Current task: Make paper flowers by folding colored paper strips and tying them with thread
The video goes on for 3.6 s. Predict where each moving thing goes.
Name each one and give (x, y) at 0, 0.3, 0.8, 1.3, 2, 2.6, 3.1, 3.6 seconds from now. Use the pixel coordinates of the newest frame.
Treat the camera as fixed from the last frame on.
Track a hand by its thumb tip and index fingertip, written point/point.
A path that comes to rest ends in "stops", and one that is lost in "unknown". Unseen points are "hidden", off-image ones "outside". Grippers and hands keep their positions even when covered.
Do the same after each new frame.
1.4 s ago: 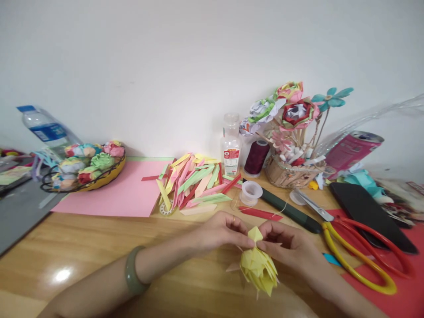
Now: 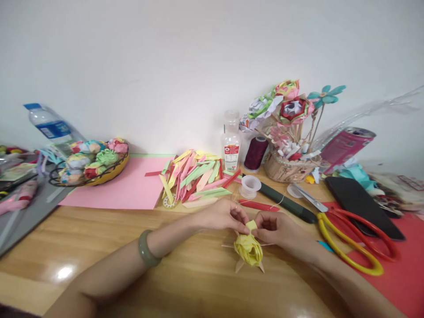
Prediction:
yellow and peach paper flower: (249, 248) (247, 247) (248, 246) (257, 238) (250, 237) (245, 232) (247, 232) (253, 222)
left hand: (252, 236)/(249, 228) (250, 235)/(249, 228) (245, 231)/(246, 228) (255, 215)/(255, 214) (257, 212)/(247, 212) (254, 208)/(245, 208) (247, 197)/(250, 206) (261, 235)/(266, 200)
right hand: (248, 232)/(259, 235) (247, 233)/(254, 231) (248, 229)/(250, 237) (269, 226)/(260, 226) (265, 231)/(256, 231) (263, 236)/(253, 234) (249, 239)/(241, 218) (253, 227)/(249, 215)

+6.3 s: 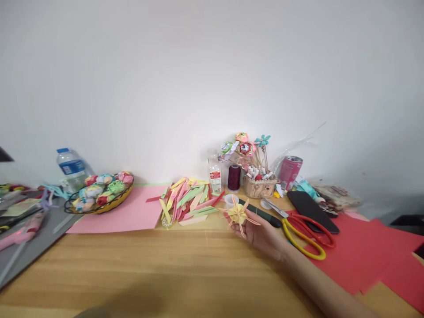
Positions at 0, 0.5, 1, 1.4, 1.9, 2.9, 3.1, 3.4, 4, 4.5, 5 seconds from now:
yellow and peach paper flower: (238, 215) (236, 210) (244, 213) (234, 213) (237, 230) (237, 229) (238, 229) (239, 229) (238, 231) (238, 228) (235, 213)
right hand: (243, 209)/(232, 216) (241, 212)/(238, 209) (239, 220)/(249, 210) (244, 223)/(246, 213) (235, 219)/(233, 216) (236, 215)/(238, 221) (237, 215)/(238, 219) (237, 215)/(240, 220) (236, 216)/(241, 222) (244, 220)/(243, 221) (247, 211)/(246, 215)

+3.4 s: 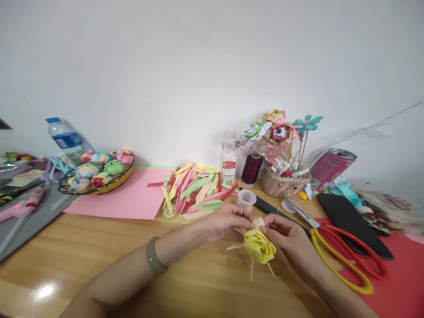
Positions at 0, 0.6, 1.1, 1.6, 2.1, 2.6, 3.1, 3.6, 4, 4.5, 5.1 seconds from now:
yellow and peach paper flower: (259, 245) (257, 248) (256, 241) (253, 220) (251, 224) (248, 214) (259, 228) (255, 232) (259, 238) (259, 237) (263, 249)
left hand: (258, 228)/(254, 224) (259, 232)/(254, 227) (259, 228)/(256, 218) (264, 241)/(258, 198) (259, 233)/(251, 215) (264, 237)/(254, 207) (261, 241)/(268, 226) (257, 213)/(259, 208) (263, 228)/(267, 216) (261, 230)/(267, 223) (265, 231)/(258, 227)
right hand: (257, 226)/(259, 231) (256, 228)/(261, 233) (265, 231)/(263, 232) (273, 223)/(269, 226) (260, 225)/(267, 241) (262, 222)/(271, 238) (270, 217)/(261, 214) (263, 223)/(256, 216) (265, 224)/(260, 218) (266, 225)/(265, 224) (265, 229)/(263, 229)

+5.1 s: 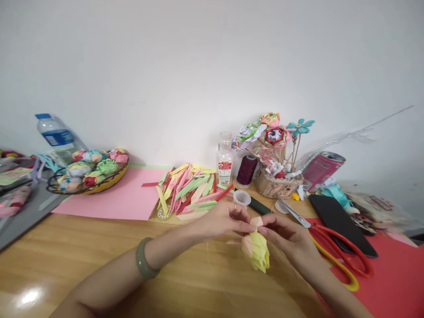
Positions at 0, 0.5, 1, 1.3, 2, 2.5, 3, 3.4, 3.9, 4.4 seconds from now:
yellow and peach paper flower: (256, 248) (256, 251) (255, 251) (253, 251) (252, 240) (250, 221) (248, 223) (249, 226) (249, 222) (262, 234)
left hand: (258, 231)/(252, 227) (260, 233)/(250, 225) (259, 232)/(250, 228) (260, 232)/(251, 231) (263, 251)/(263, 224) (248, 229)/(255, 212) (256, 232)/(252, 214) (260, 238)/(256, 215) (267, 246)/(249, 192) (258, 238)/(264, 218)
right hand: (258, 229)/(256, 229) (255, 229)/(257, 231) (255, 230)/(258, 232) (255, 231)/(260, 236) (265, 234)/(261, 235) (259, 221)/(261, 235) (258, 226)/(263, 240) (256, 231)/(263, 243) (274, 234)/(264, 215) (268, 219)/(264, 219)

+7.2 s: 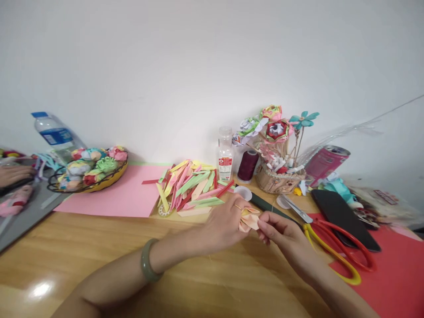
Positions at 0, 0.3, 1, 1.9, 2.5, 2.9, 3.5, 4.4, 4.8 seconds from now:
yellow and peach paper flower: (249, 220) (248, 221) (248, 217) (251, 233) (252, 237) (252, 241) (251, 238) (249, 223) (249, 224)
left hand: (250, 226)/(249, 210) (254, 230)/(251, 211) (268, 244)/(250, 205) (258, 219)/(262, 218) (260, 223)/(253, 220) (262, 226)/(249, 221) (254, 222)/(254, 212) (256, 236)/(251, 218) (260, 237)/(253, 216)
right hand: (257, 221)/(259, 233) (256, 222)/(259, 236) (261, 214)/(262, 221) (260, 220)/(256, 218) (258, 222)/(259, 223) (256, 222)/(257, 223) (264, 229)/(260, 231) (257, 223)/(262, 237) (257, 225)/(262, 238)

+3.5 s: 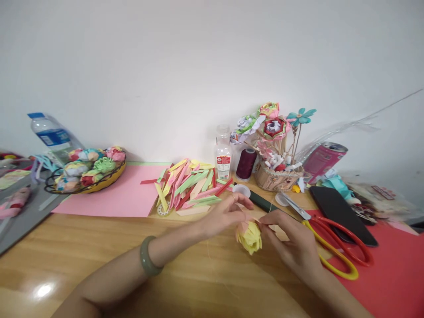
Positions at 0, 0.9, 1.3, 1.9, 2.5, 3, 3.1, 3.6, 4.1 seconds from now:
yellow and peach paper flower: (249, 236) (248, 221) (247, 222) (251, 227) (256, 236) (251, 234) (252, 234) (253, 240) (253, 244)
left hand: (253, 220)/(253, 210) (255, 233)/(249, 216) (258, 235)/(252, 214) (261, 254)/(265, 231) (239, 194)/(258, 215) (257, 221)/(259, 217) (257, 221)/(259, 215) (257, 223)/(249, 219) (257, 226)/(251, 221)
right hand: (262, 226)/(259, 229) (255, 221)/(261, 234) (255, 222)/(260, 236) (263, 215)/(255, 211) (257, 216)/(260, 221) (254, 217)/(256, 218) (254, 217)/(255, 218) (254, 220)/(258, 223) (252, 223)/(257, 226)

